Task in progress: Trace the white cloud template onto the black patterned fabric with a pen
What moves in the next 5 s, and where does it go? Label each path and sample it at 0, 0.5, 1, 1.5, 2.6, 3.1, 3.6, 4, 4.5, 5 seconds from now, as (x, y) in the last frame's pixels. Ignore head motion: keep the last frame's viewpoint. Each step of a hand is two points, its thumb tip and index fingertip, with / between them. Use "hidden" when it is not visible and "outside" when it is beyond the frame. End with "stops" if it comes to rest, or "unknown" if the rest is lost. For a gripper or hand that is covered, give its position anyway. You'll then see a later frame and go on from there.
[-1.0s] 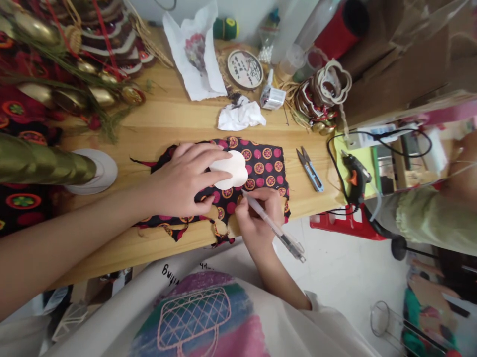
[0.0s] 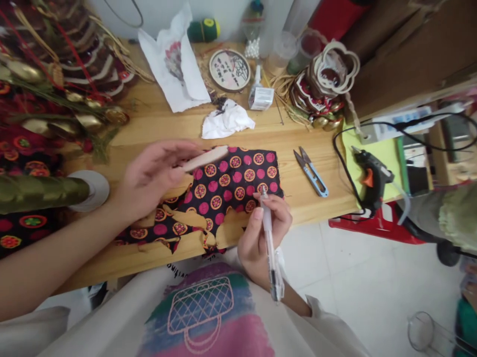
white cloud template: (205, 159) (177, 136) (164, 120) (257, 176) (242, 192) (250, 189) (243, 189) stops
clear pen: (270, 244) (261, 241) (294, 248) (293, 188) (288, 177) (288, 177) (288, 177) (298, 166) (258, 176) (257, 172)
left hand: (187, 173)/(196, 149) (147, 140)/(157, 126) (136, 146)/(118, 99) (216, 214)/(190, 163) (165, 197)/(162, 180) (255, 194)/(255, 179) (256, 231)/(256, 209) (259, 248)/(271, 215) (259, 238)/(269, 219) (260, 238)/(270, 222)
right hand: (260, 211)/(262, 203) (251, 208)/(247, 198) (280, 201)/(274, 199) (274, 173)/(282, 164) unknown

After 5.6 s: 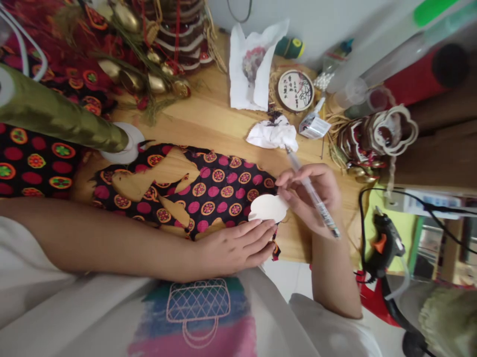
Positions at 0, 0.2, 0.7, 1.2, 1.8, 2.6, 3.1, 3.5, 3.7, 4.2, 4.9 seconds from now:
white cloud template: (268, 208) (269, 210) (270, 208) (271, 201) (273, 198) (295, 184) (287, 189) (297, 196) stops
clear pen: (312, 192) (313, 194) (318, 187) (300, 190) (308, 191) (361, 183) (317, 184) (369, 190) (383, 184) (381, 182) (369, 213)
black patterned fabric with cutouts: (190, 193) (189, 193) (188, 193) (192, 195) (194, 206) stops
left hand: (257, 256)/(274, 244) (255, 256)/(273, 244) (258, 253)/(275, 244) (244, 235)/(240, 210) (222, 230)/(228, 194) (236, 228)/(233, 190) (233, 228)/(231, 192) (234, 227)/(227, 192) (233, 224)/(226, 193) (232, 226)/(225, 196) (223, 224)/(224, 209)
right hand: (283, 195)/(300, 180) (284, 203)/(297, 186) (288, 191)/(302, 175) (281, 189)/(279, 179) (291, 189)/(289, 178) (334, 178)/(342, 153) (305, 177)/(305, 162) (375, 169)/(334, 164) (427, 164)/(355, 162) (356, 167)/(360, 164) (347, 184)/(329, 179)

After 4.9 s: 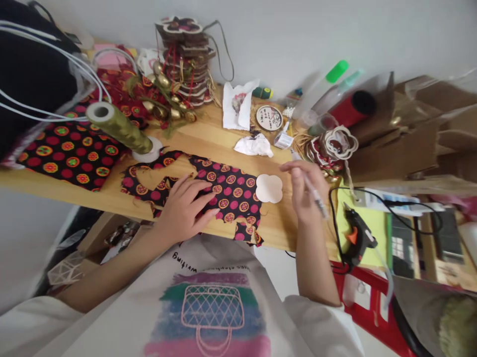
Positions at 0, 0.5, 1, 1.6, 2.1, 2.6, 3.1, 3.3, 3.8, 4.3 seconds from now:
white cloud template: (269, 188) (268, 186) (288, 199) (242, 195) (264, 198) (243, 191) (243, 190) (247, 192) (247, 192) (243, 198)
clear pen: (310, 186) (283, 192) (306, 216) (255, 208) (278, 214) (254, 206) (254, 205) (276, 213) (281, 218) (278, 220)
left hand: (214, 207)/(216, 199) (233, 197)/(240, 184) (227, 199)/(233, 164) (222, 202)/(228, 170) (222, 206)/(227, 174) (219, 202)/(226, 177) (225, 207)/(225, 174) (242, 228)/(245, 197) (246, 212)/(246, 191) (242, 223)/(246, 204)
right hand: (294, 168)/(285, 168) (262, 199)/(273, 183) (276, 211)/(300, 194) (236, 209)/(246, 193) (253, 212)/(272, 195) (236, 207)/(245, 189) (238, 204)/(248, 186) (267, 203)/(273, 192) (275, 208)/(278, 200) (275, 209)/(276, 200)

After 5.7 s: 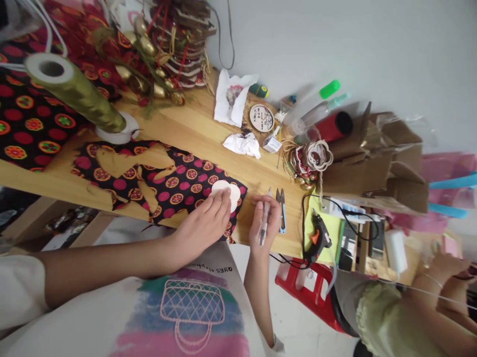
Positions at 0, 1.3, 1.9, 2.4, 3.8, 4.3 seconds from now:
clear pen: (265, 218) (211, 161) (209, 161) (209, 161) stops
right hand: (260, 203)/(261, 200) (203, 185)/(209, 187) (201, 186)/(210, 188) (199, 188)/(210, 188) (202, 182)/(210, 185) (203, 184)/(209, 187)

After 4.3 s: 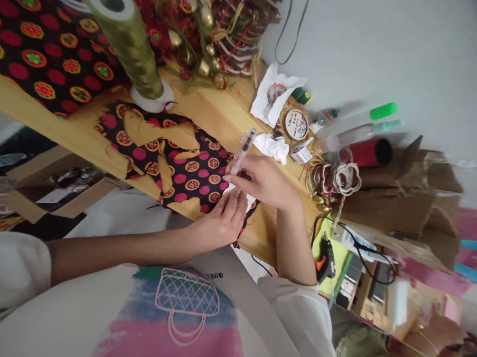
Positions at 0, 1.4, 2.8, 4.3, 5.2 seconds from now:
clear pen: (241, 154) (253, 151) (258, 151) (267, 150) (271, 154)
right hand: (225, 176)/(229, 180) (234, 169)/(234, 173) (234, 172)/(234, 174) (242, 170)/(243, 172) (246, 173)/(248, 176)

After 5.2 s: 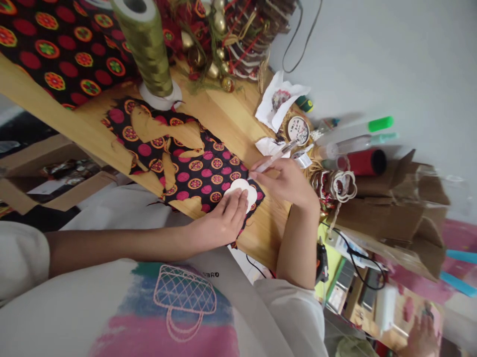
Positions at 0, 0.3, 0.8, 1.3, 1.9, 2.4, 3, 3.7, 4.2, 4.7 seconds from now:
clear pen: (274, 158) (273, 159) (270, 157) (283, 172) (284, 171) (285, 168) (284, 171) (287, 166) (287, 166) (285, 173)
right hand: (249, 175)/(250, 178) (243, 175)/(244, 180) (242, 174)/(242, 177) (254, 177)/(252, 177) (257, 180)/(256, 180) (256, 179)/(256, 180) (257, 178)/(256, 179) (256, 177)/(256, 180) (258, 177)/(257, 180) (256, 182)/(254, 183)

